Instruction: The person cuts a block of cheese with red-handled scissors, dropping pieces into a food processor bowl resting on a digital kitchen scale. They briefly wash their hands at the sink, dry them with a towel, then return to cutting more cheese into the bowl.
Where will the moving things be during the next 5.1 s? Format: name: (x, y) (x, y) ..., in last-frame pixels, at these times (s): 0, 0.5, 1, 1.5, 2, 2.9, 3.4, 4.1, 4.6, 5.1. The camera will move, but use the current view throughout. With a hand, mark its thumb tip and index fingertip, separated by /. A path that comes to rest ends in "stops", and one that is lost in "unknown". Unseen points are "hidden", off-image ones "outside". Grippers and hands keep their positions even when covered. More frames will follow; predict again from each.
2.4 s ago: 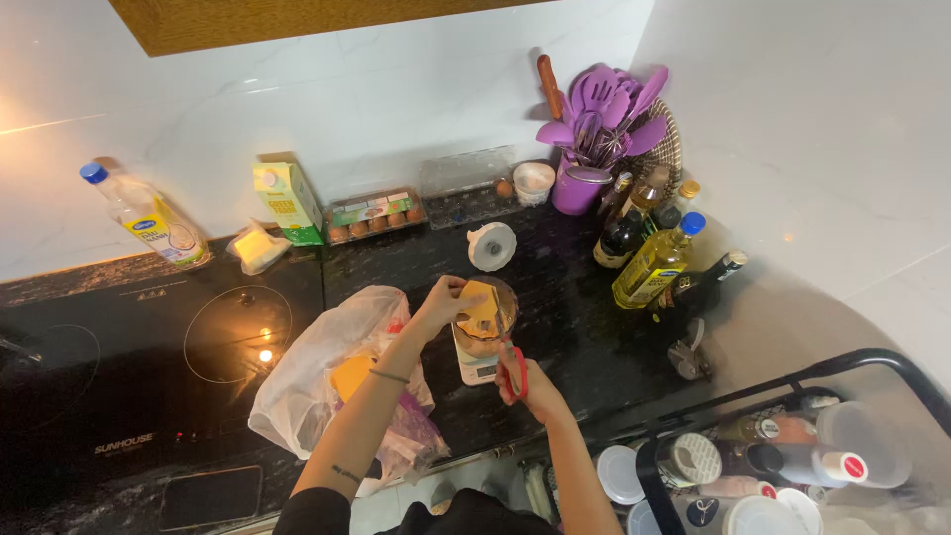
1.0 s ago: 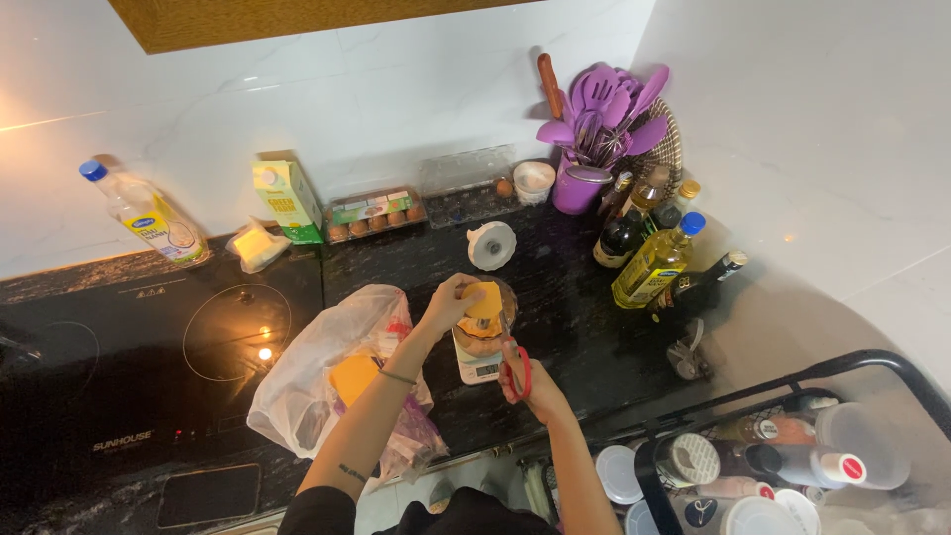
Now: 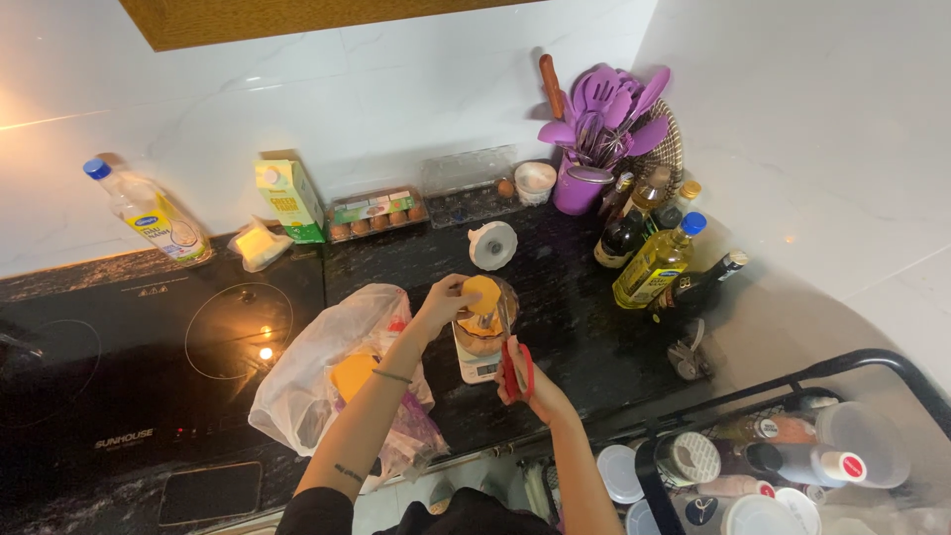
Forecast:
red-handled scissors: (510, 343) (510, 347) (514, 340) (514, 347) (509, 342) (490, 328) (484, 332) (488, 332) (500, 325) (497, 329)
orange cheese slice: (481, 294) (484, 295) (487, 297) (486, 303) (483, 294) (461, 281) (461, 283) (472, 294) (463, 285) (466, 281)
left hand: (479, 293)/(475, 283) (484, 296)/(472, 280) (482, 291)/(482, 283) (480, 292)/(480, 290) (472, 287)/(472, 281) (455, 280)/(446, 273) (455, 282)/(451, 275) (464, 289)/(467, 279) (453, 274)/(459, 272) (461, 279)/(458, 272)
right hand: (515, 338)/(502, 373) (512, 342)/(506, 378) (515, 335)/(510, 370) (512, 340)/(510, 380) (514, 336)/(503, 377) (495, 320)/(486, 352) (483, 328)/(476, 362) (487, 326)/(482, 361) (507, 317)/(497, 356) (502, 321)/(497, 360)

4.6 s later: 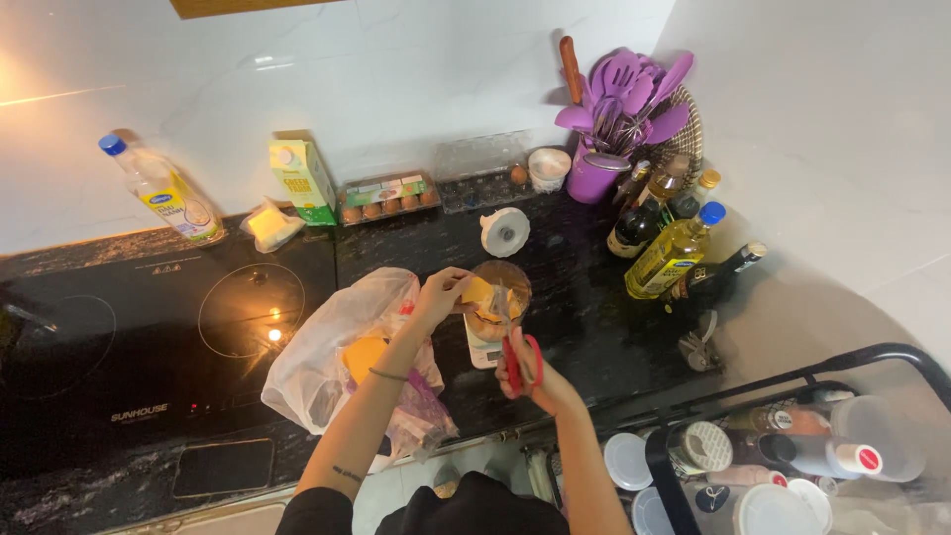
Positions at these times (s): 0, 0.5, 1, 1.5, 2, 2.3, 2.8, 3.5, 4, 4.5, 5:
red-handled scissors: (511, 337) (508, 341) (507, 341) (503, 342) (504, 341) (505, 341) (507, 339) (516, 348) (543, 350) (518, 364) (497, 373)
left hand: (468, 279)/(474, 277) (476, 285)/(473, 277) (475, 285)/(469, 284) (475, 287)/(471, 281) (483, 297)/(476, 287) (483, 292)/(484, 290) (490, 286)/(482, 289) (480, 284)/(477, 287) (380, 340)/(381, 332) (377, 394)/(362, 357) (387, 380)/(369, 362)
right hand: (519, 330)/(505, 367) (514, 334)/(505, 371) (509, 332)/(499, 367) (503, 339)/(501, 378) (503, 340)/(501, 372) (508, 335)/(501, 375) (516, 332)/(503, 373) (521, 342)/(520, 384) (551, 349)/(541, 386) (526, 360)/(520, 398) (505, 370)/(503, 409)

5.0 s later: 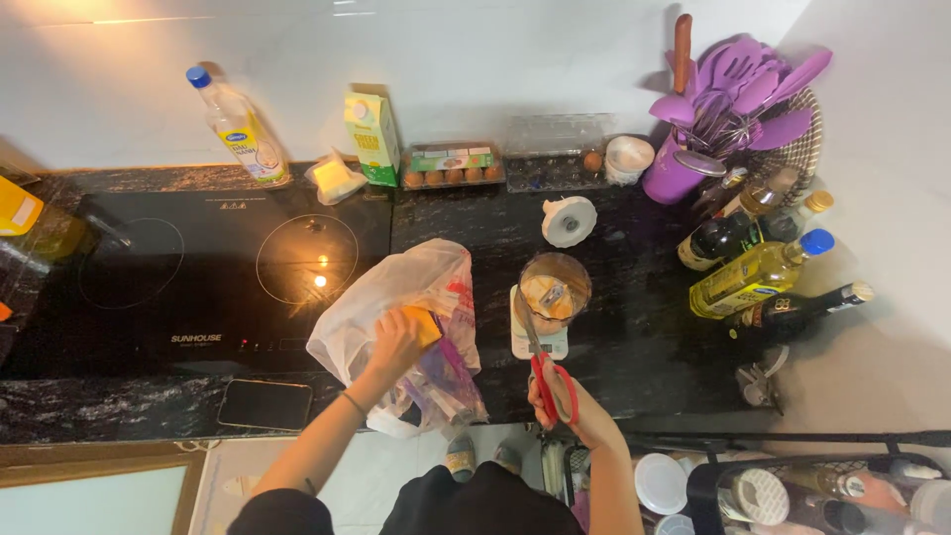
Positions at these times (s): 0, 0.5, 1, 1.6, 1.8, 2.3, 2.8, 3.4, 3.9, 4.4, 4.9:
red-handled scissors: (539, 360) (520, 368) (501, 371) (498, 369) (499, 368) (496, 366) stops
purple plastic pack of sliced cheese: (435, 358) (457, 350) (448, 347) (442, 347) (442, 348) (441, 349) (435, 352) stops
left hand: (424, 341)/(410, 320) (450, 332)/(418, 310) (440, 322)/(409, 308) (442, 329)/(420, 309) (439, 328)/(418, 311) (425, 331)/(417, 316) (426, 332)/(415, 315) (413, 330)/(398, 305) (433, 339)/(403, 311) stops
right hand: (549, 359)/(538, 396) (530, 366)/(521, 410) (508, 372)/(505, 413) (508, 370)/(503, 409) stops

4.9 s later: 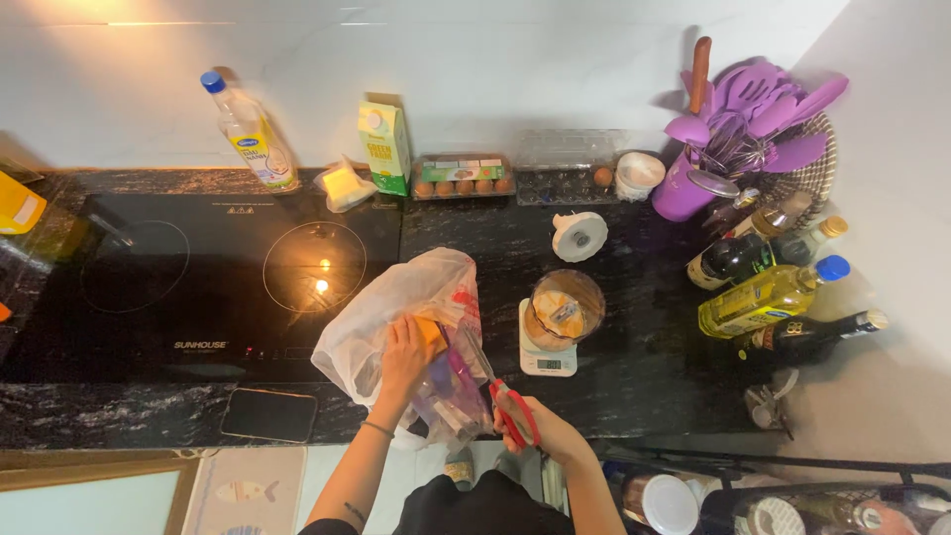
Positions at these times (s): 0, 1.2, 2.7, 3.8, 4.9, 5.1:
red-handled scissors: (496, 386) (467, 373) (577, 397) (569, 382) (574, 369) (578, 369)
orange cheese slice: (426, 334) (425, 335) (564, 298) (540, 313) stops
purple plastic pack of sliced cheese: (443, 370) (479, 389) stops
left hand: (443, 345)/(407, 313) (407, 320)/(407, 319) (554, 310)/(539, 271) (533, 320)/(533, 298) (534, 315)/(538, 291) (536, 313)/(541, 289)
right hand: (505, 386)/(502, 427) (461, 392)/(490, 385) (586, 405)/(550, 423) (569, 377)/(558, 407) (584, 360)/(562, 391) (580, 365)/(570, 402)

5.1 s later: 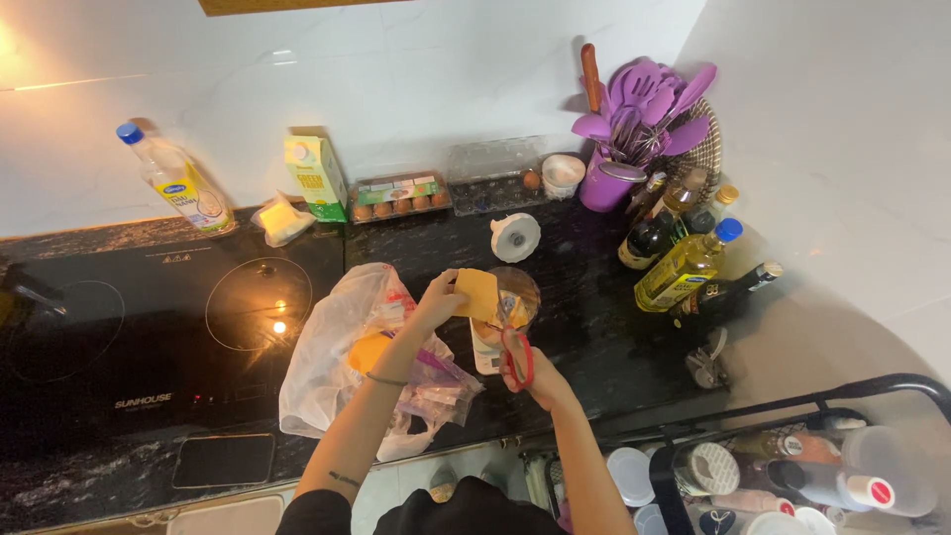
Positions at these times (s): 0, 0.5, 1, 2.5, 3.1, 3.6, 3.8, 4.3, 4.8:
red-handled scissors: (508, 336) (526, 327) (525, 328) (533, 327) (545, 336) stops
orange cheese slice: (477, 294) (492, 290) (491, 291) (500, 297) (516, 293) (518, 294) (515, 293) (514, 286) (520, 291)
left hand: (468, 297)/(469, 275) (483, 285)/(484, 273) (485, 287)/(485, 274) (501, 286)/(499, 280) (511, 295)/(502, 271) (516, 294)/(517, 274) (513, 294)/(512, 275) (510, 286)/(501, 269) (518, 293)/(509, 275)
right hand: (509, 331)/(508, 369) (534, 322)/(520, 364) (532, 322)/(515, 357) (539, 321)/(530, 354) (547, 327)/(545, 365) (555, 324)/(543, 366) (547, 327)/(546, 364) (560, 331)/(542, 371) (553, 328)/(539, 365)

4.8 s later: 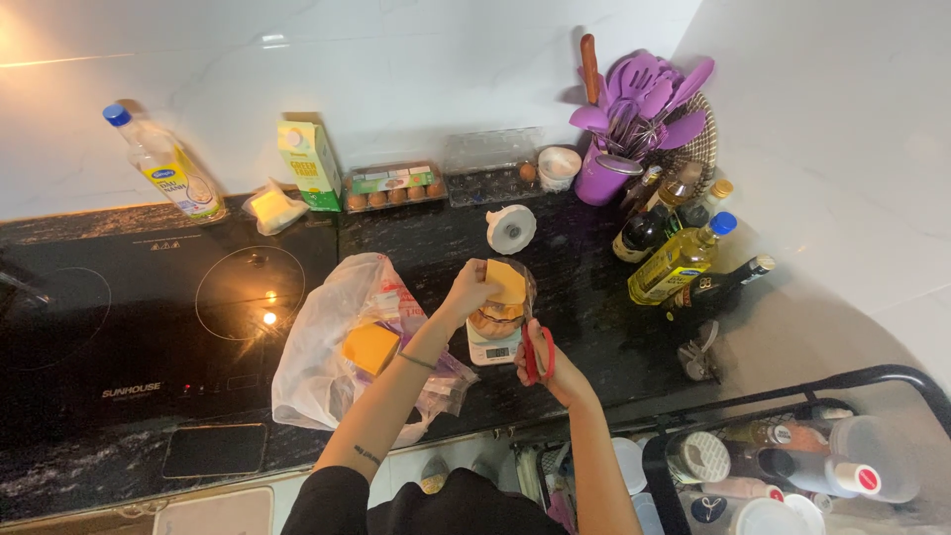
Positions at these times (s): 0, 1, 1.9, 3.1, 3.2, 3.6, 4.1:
red-handled scissors: (530, 327) (555, 338) (494, 344) (563, 354) stops
orange cheese slice: (504, 282) (373, 341) (471, 288) (361, 343) stops
purple plastic pack of sliced cheese: (407, 367) (407, 367) (407, 367) (407, 367) (407, 367) (407, 367) (371, 368)
left hand: (502, 284)/(492, 266) (364, 343)/(360, 322) (472, 295)/(456, 279) (341, 351)/(324, 335) (336, 355)/(319, 341) (295, 402)/(277, 391) (271, 462)/(252, 455)
right hand: (537, 320)/(523, 357) (557, 343)/(548, 375) (493, 341)/(483, 375) (556, 372)/(566, 381) (557, 369)/(578, 372) (482, 382)/(493, 363) (408, 370)/(406, 347)

